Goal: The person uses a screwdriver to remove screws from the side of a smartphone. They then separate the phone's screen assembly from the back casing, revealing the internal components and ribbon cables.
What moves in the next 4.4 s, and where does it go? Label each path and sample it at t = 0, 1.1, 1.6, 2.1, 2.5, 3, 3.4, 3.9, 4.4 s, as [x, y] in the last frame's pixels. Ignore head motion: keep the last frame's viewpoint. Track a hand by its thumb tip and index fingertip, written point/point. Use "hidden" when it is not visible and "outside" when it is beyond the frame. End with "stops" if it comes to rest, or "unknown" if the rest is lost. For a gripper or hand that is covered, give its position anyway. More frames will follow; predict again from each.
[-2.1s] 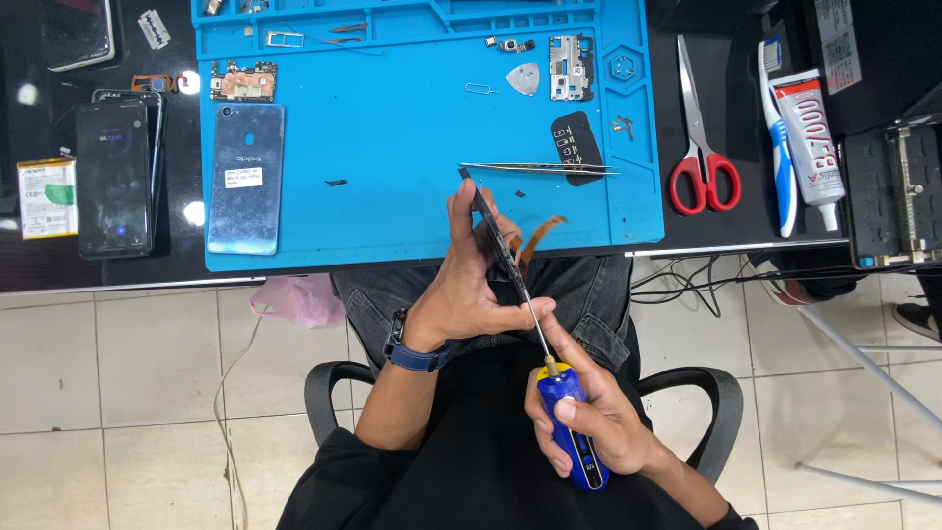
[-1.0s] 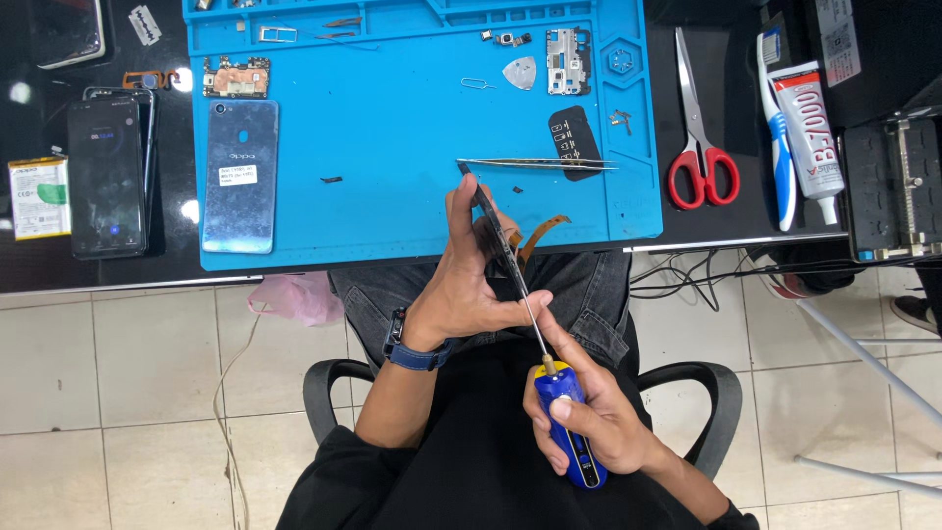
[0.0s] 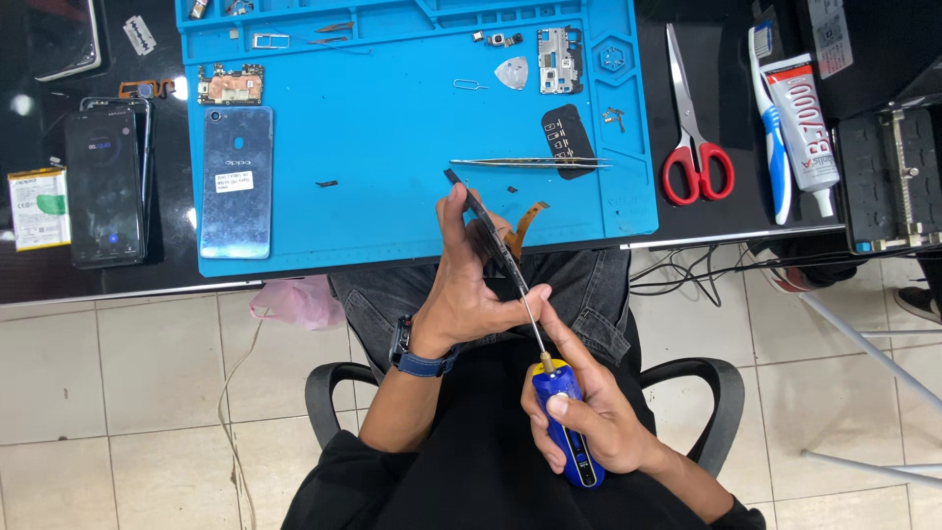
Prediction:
phone screen assembly with ribbon cables: [489, 236] [485, 233] [482, 235] [483, 235] [492, 244] [486, 231] [487, 233] [483, 230] [509, 234]
left hand: [543, 285]/[460, 187] [542, 282]/[455, 184] [543, 280]/[451, 194] [545, 280]/[450, 197] [552, 284]/[467, 205] [539, 284]/[459, 185] [542, 284]/[460, 188] [521, 274]/[453, 168] [517, 268]/[526, 175]
right hand: [549, 399]/[542, 301] [548, 397]/[541, 300] [548, 398]/[546, 297] [549, 398]/[549, 294] [556, 389]/[551, 294] [549, 398]/[540, 300] [551, 398]/[541, 302] [559, 402]/[543, 303] [552, 385]/[523, 300]

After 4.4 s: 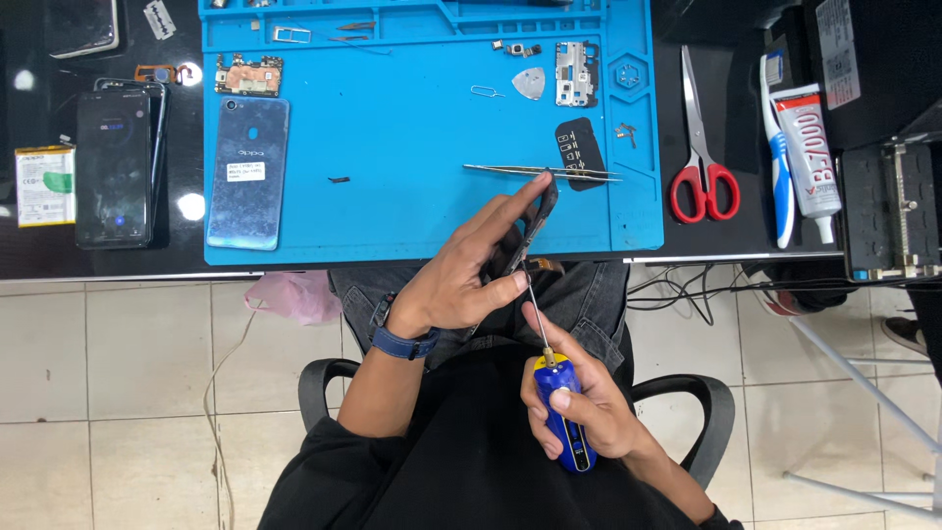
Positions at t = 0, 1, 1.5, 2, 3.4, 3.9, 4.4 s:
phone screen assembly with ribbon cables: [521, 240] [511, 239] [512, 243] [513, 245] [502, 249] [507, 246] [515, 250]
right hand: [554, 393]/[528, 307] [544, 391]/[516, 313] [546, 394]/[520, 316] [547, 395]/[523, 317] [568, 392]/[547, 319] [548, 401]/[523, 329] [553, 403]/[526, 331]

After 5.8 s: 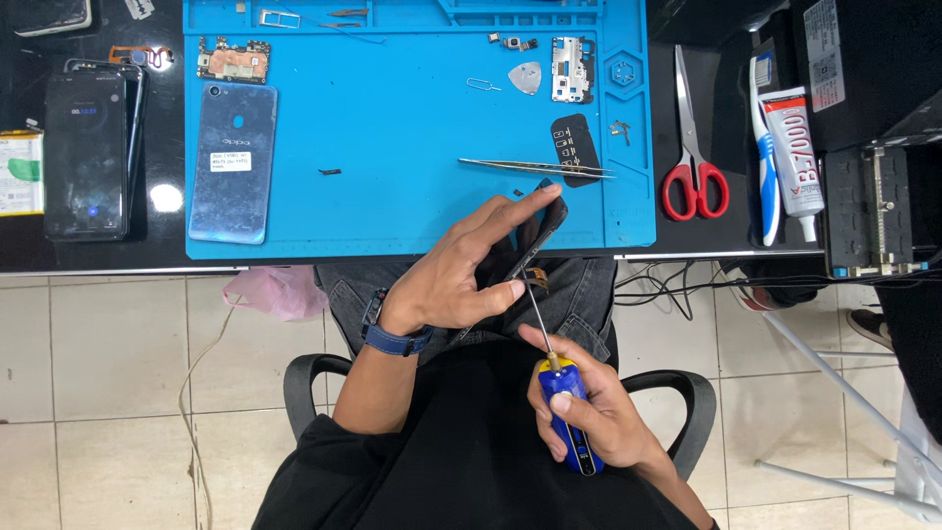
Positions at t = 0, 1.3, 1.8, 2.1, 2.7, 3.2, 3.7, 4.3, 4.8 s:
blue and yellow electric screwdriver: [565, 405] [564, 405] [565, 404] [568, 402] [602, 303] [610, 296] [616, 291] stops
phone screen assembly with ribbon cables: [520, 255] [520, 251] [520, 253] [518, 254] [523, 260] [528, 256] [542, 253] stops
left hand: [525, 284]/[551, 192] [528, 281]/[550, 190] [531, 283]/[547, 190] [531, 281]/[548, 189] [532, 308]/[550, 201] [543, 308]/[560, 201] [551, 305]/[575, 206] [561, 304]/[584, 210] [561, 303]/[584, 207]
right hand: [552, 397]/[525, 330] [548, 399]/[525, 329] [550, 395]/[527, 328] [556, 393]/[535, 327] [546, 288]/[597, 262] [549, 282]/[600, 258] [566, 282]/[603, 253] [577, 283]/[609, 248] [573, 281]/[605, 242]

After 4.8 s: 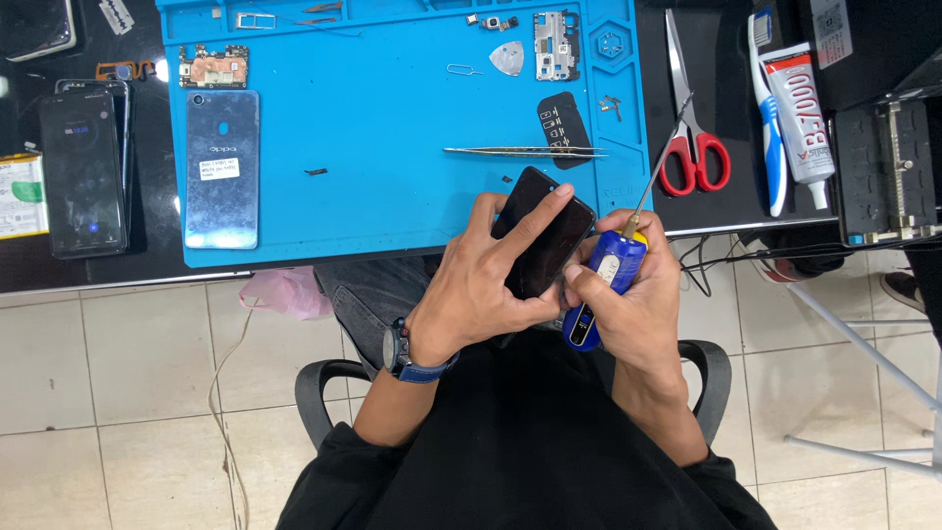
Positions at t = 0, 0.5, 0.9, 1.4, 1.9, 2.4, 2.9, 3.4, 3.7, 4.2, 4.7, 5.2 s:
blue and yellow electric screwdriver: [611, 272] [639, 270] [613, 302] [600, 336] [591, 324] [642, 298] [573, 395] [568, 394] [562, 391] stops
phone screen assembly with ribbon cables: [537, 241] [536, 243] [498, 248] [437, 229] [483, 271] [513, 290] [539, 228] [541, 219] stops
left hand: [555, 291]/[570, 191] [555, 289]/[567, 192] [515, 270]/[506, 164] [393, 210]/[441, 148] [487, 327]/[429, 210] [477, 304]/[455, 298] [494, 247]/[485, 245] [495, 242]/[509, 228] stops
right hand: [567, 267]/[597, 226] [598, 263]/[638, 219] [565, 305]/[595, 263] [561, 340]/[578, 306] [549, 314]/[585, 288] [580, 285]/[624, 271] [571, 399]/[533, 359] [562, 388]/[528, 363] [554, 384]/[524, 364] stops

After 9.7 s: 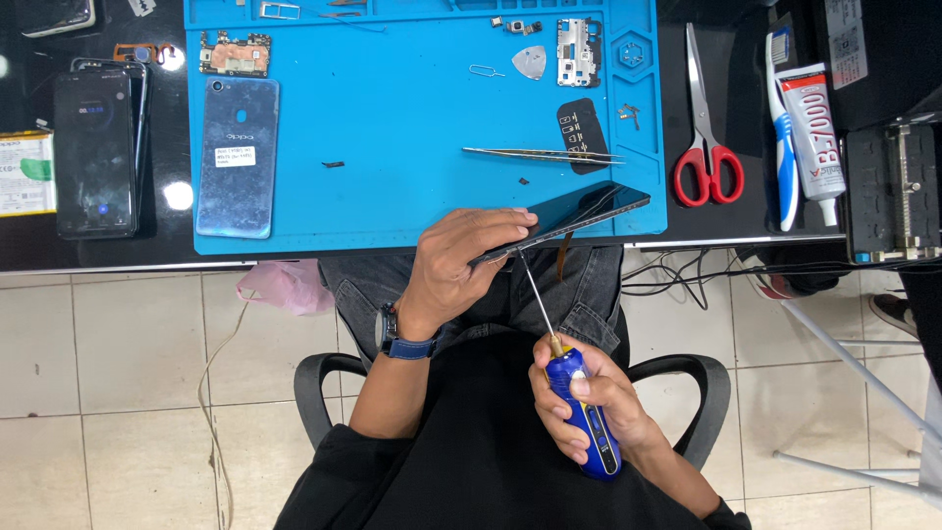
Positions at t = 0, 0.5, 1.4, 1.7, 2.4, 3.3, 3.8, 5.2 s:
phone screen assembly with ribbon cables: [561, 219] [560, 219] [562, 219] [551, 197] [553, 192] stops
metal tweezers: [542, 155] [542, 155] [542, 155] [540, 129] stops

